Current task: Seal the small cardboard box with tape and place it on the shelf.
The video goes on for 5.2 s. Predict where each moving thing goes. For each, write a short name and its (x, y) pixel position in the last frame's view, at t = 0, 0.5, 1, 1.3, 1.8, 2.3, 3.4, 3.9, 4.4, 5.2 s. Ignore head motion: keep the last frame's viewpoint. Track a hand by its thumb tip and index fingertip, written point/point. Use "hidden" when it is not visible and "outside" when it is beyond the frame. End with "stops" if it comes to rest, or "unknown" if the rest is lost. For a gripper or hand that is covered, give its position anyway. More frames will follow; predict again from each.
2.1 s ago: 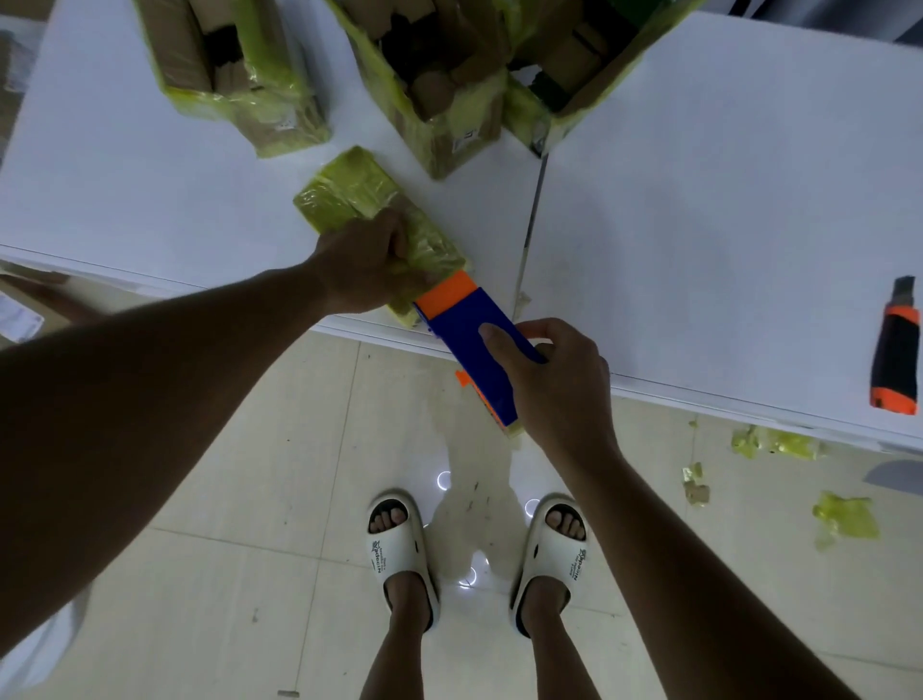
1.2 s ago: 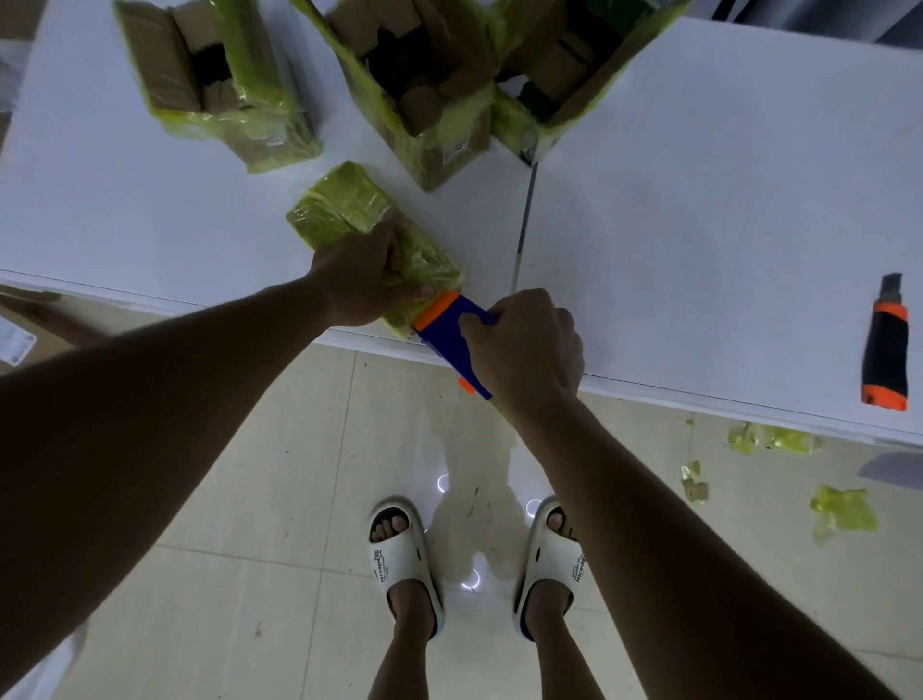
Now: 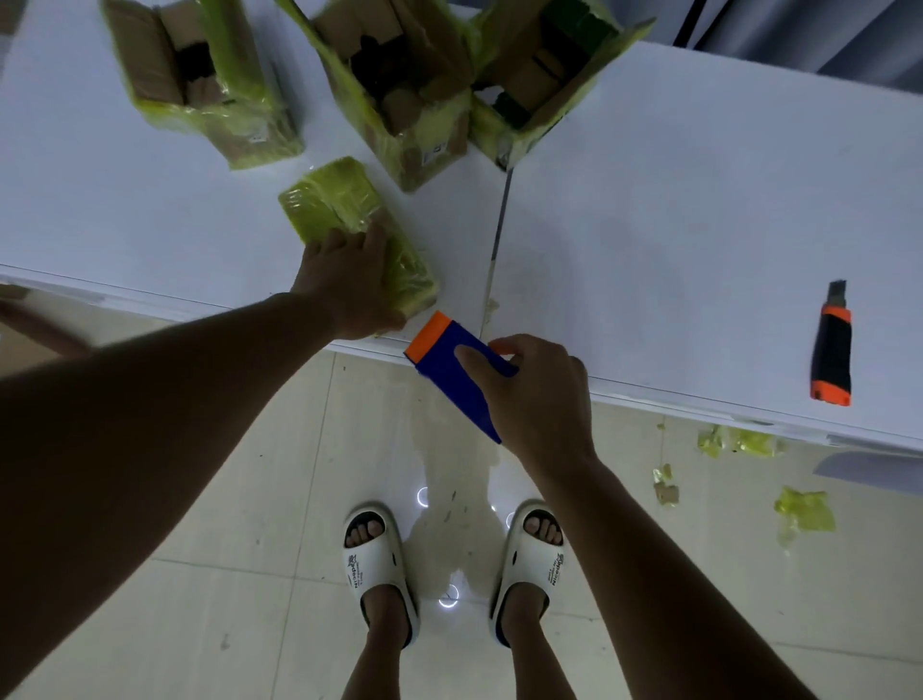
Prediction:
blue and orange tape dispenser: (463, 371) (440, 360) (431, 345) (419, 343) (396, 342) (387, 321) (441, 305) (439, 301) (438, 300) (497, 304)
left hand: (404, 321)/(378, 231) (345, 306)/(366, 280) (370, 315)/(389, 316) (348, 320)/(378, 306) (335, 332)/(352, 316) (322, 299)/(336, 303) (329, 304)/(326, 323) (329, 307)/(284, 289) (367, 320)/(363, 308) (398, 307)/(383, 310)
right hand: (463, 340)/(490, 342) (437, 337)/(463, 329) (434, 324)/(456, 304) (423, 323)/(443, 302) (404, 326)/(421, 297) (388, 314)/(430, 290) (434, 291)/(478, 283) (426, 285)/(471, 278) (432, 283)/(473, 277) (494, 290)/(529, 289)

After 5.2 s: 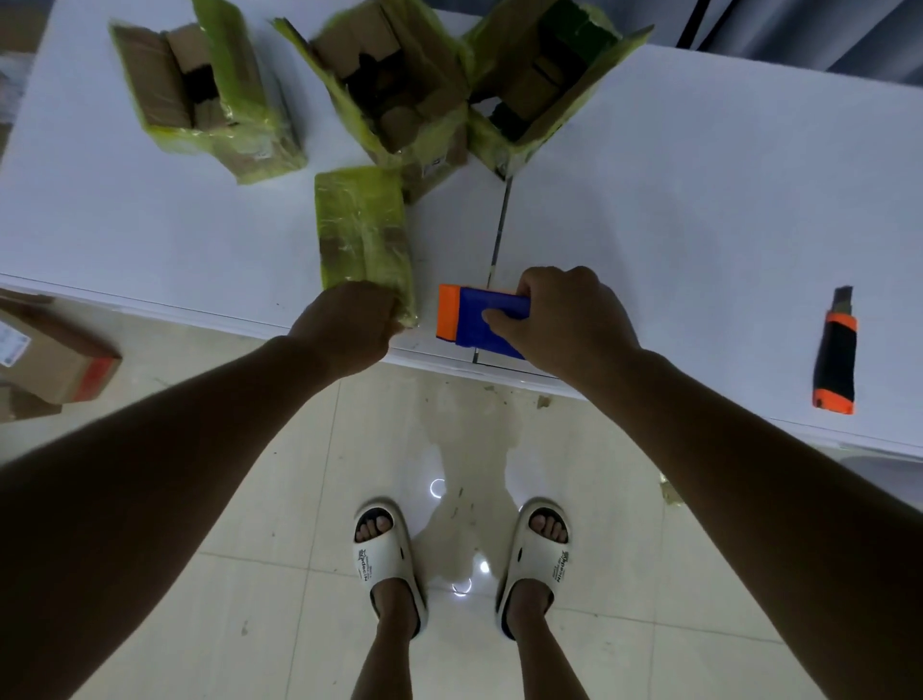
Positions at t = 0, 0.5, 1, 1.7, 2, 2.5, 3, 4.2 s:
blue and orange tape dispenser: (490, 320) (439, 305) (438, 312) (464, 317) (474, 331) (518, 317) (528, 315) (460, 301)
small closed yellow-taped box: (365, 242) (361, 240) (357, 239) (371, 244) (394, 260) (389, 277) (390, 272) (358, 220)
left hand: (397, 320)/(383, 324) (399, 318)/(385, 321) (399, 316)/(382, 329) (421, 325)/(388, 317) (399, 359)/(376, 343) (315, 324)/(319, 313) (479, 321)/(420, 265) (395, 303)/(429, 283)
right hand: (486, 308)/(522, 306) (448, 288)/(462, 278) (433, 289)/(461, 291) (455, 292)/(494, 291) (468, 304)/(508, 312) (514, 288)/(556, 302) (523, 287)/(564, 296) (457, 270)/(496, 282)

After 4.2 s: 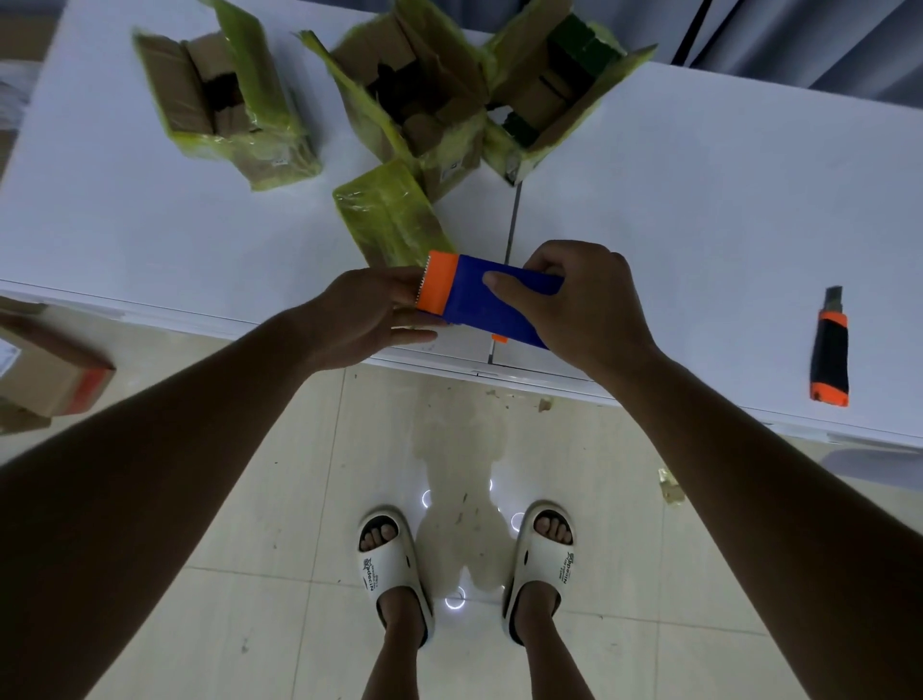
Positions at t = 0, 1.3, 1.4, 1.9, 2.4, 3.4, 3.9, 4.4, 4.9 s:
blue and orange tape dispenser: (490, 299) (470, 286) (461, 280) (464, 275) (479, 268) (455, 269) (456, 269) (460, 272) (481, 262)
small closed yellow-taped box: (395, 231) (395, 231) (395, 231) (395, 231) (395, 231) (395, 231) (395, 231) (379, 219) (380, 219)
left hand: (421, 303)/(454, 283) (396, 290)/(413, 283) (392, 285)/(412, 284) (391, 296)/(406, 305) (379, 300)/(386, 301) (368, 303)/(347, 292) (372, 299)/(380, 283) (399, 300)/(383, 284) (394, 302)/(383, 287)
right hand: (490, 268)/(524, 280) (472, 259)/(506, 266) (465, 253)/(498, 262) (455, 254)/(492, 248) (469, 252)/(507, 238) (437, 250)/(478, 235) (441, 250)/(483, 240) (450, 256)/(490, 249) (477, 249)/(511, 239)

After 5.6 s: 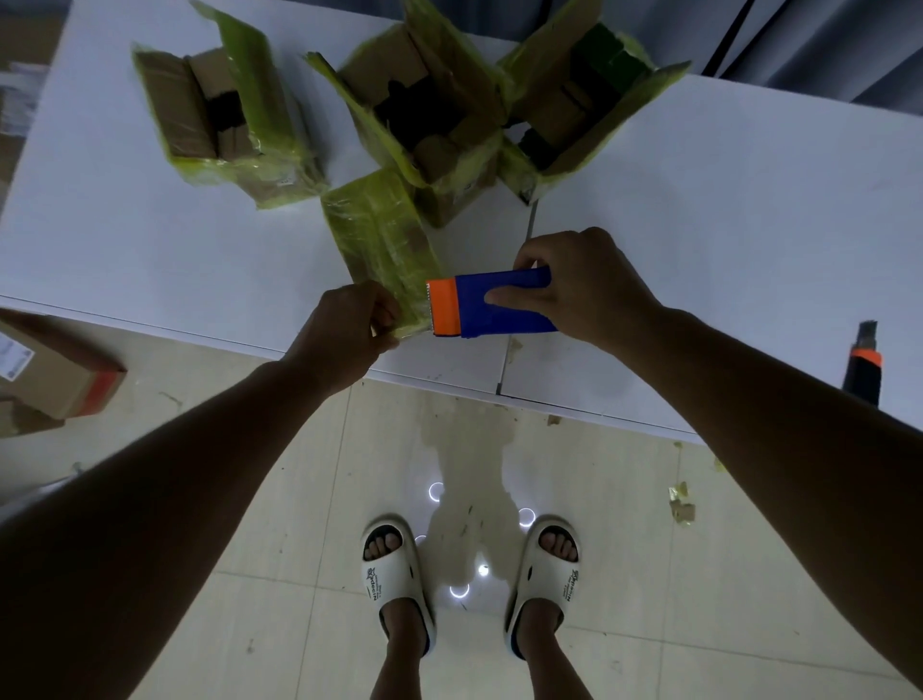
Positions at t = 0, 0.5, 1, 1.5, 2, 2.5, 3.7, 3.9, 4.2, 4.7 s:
blue and orange tape dispenser: (493, 303) (492, 306) (517, 313) (520, 309) (526, 299) (527, 292) (515, 302) (520, 301) (532, 324) (531, 351)
small closed yellow-taped box: (384, 250) (385, 250) (387, 254) (396, 254) (398, 249) (400, 237) (387, 245) (389, 245) (389, 249) (398, 285)
left hand: (396, 346)/(390, 318) (386, 339)/(384, 316) (379, 340)/(381, 314) (372, 347)/(376, 312) (457, 322)/(434, 306) (445, 308)/(449, 303) (452, 322)/(428, 316) (462, 310)/(440, 316) (468, 303)/(445, 318) (452, 344)/(441, 357)
right hand: (489, 291)/(521, 274) (490, 294)/(520, 275) (516, 300)/(548, 287) (512, 294)/(545, 280) (518, 282)/(554, 273) (521, 275)/(552, 265) (502, 284)/(539, 274) (511, 281)/(548, 271) (522, 302)/(559, 290) (527, 327)/(566, 326)

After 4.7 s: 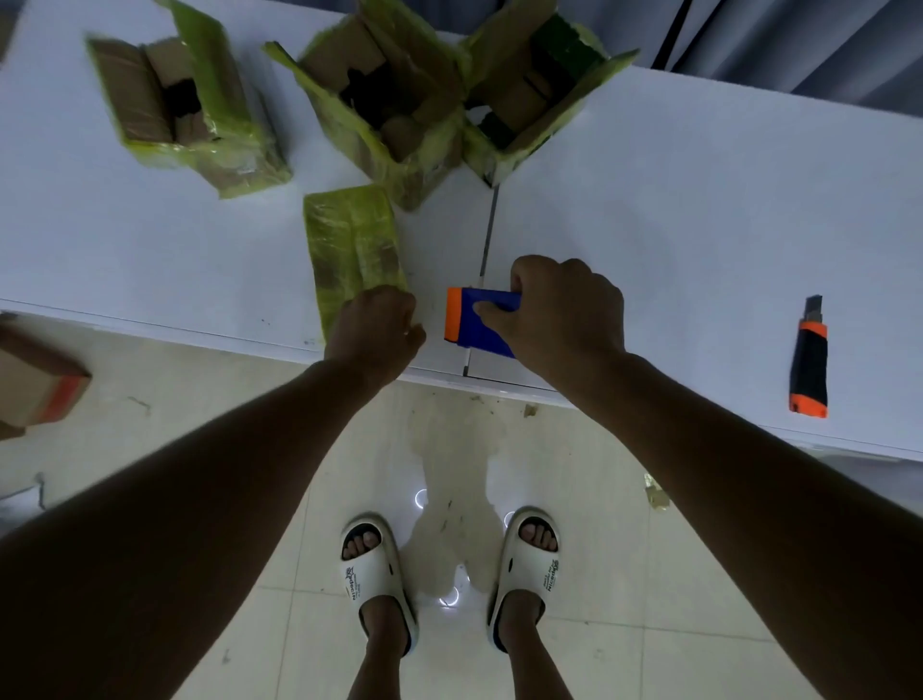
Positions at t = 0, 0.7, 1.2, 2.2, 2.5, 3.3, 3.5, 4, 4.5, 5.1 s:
blue and orange tape dispenser: (487, 320) (452, 335) (436, 340) (637, 562) hidden hidden hidden hidden hidden hidden
small closed yellow-taped box: (356, 261) (346, 267) (335, 273) (453, 408) hidden hidden hidden hidden hidden hidden
left hand: (416, 324)/(403, 334) (405, 334)/(318, 269) (386, 339)/(300, 269) (441, 413)/(388, 317) unknown
right hand: (482, 297)/(519, 295) (446, 307)/(482, 310) (430, 313)/(470, 319) (651, 481)/(772, 585) unknown

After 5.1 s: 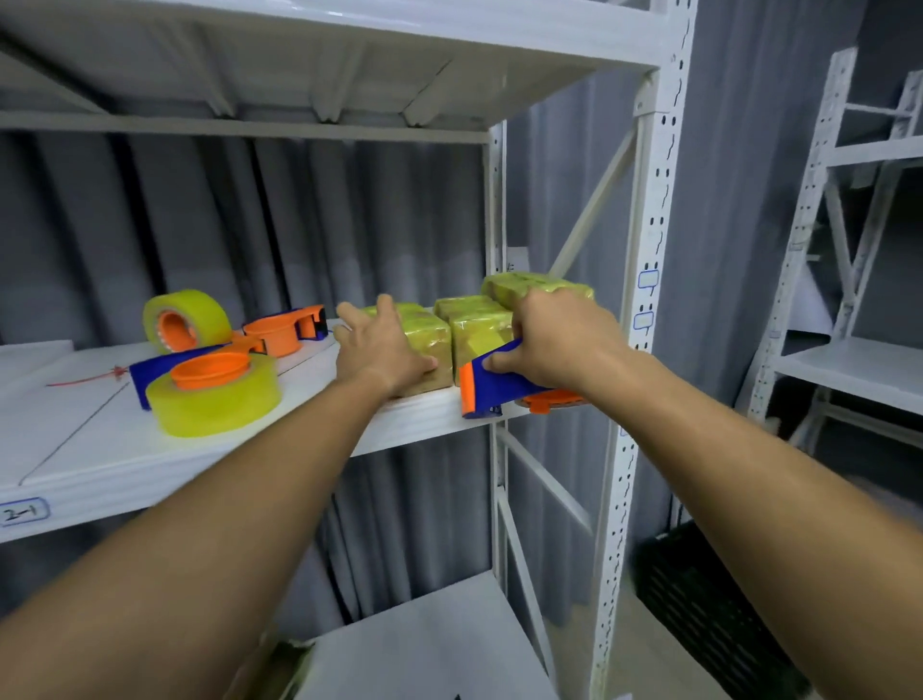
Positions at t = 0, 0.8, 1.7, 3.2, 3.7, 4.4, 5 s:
blue and orange tape dispenser: (512, 380) (343, 490) outside outside outside outside outside
small closed yellow-taped box: (411, 348) (373, 364) hidden hidden hidden hidden hidden
left hand: (439, 364)/(392, 321) (265, 525)/(238, 501) outside outside outside outside outside
right hand: (485, 355)/(532, 341) (299, 465)/(361, 433) outside outside outside outside outside

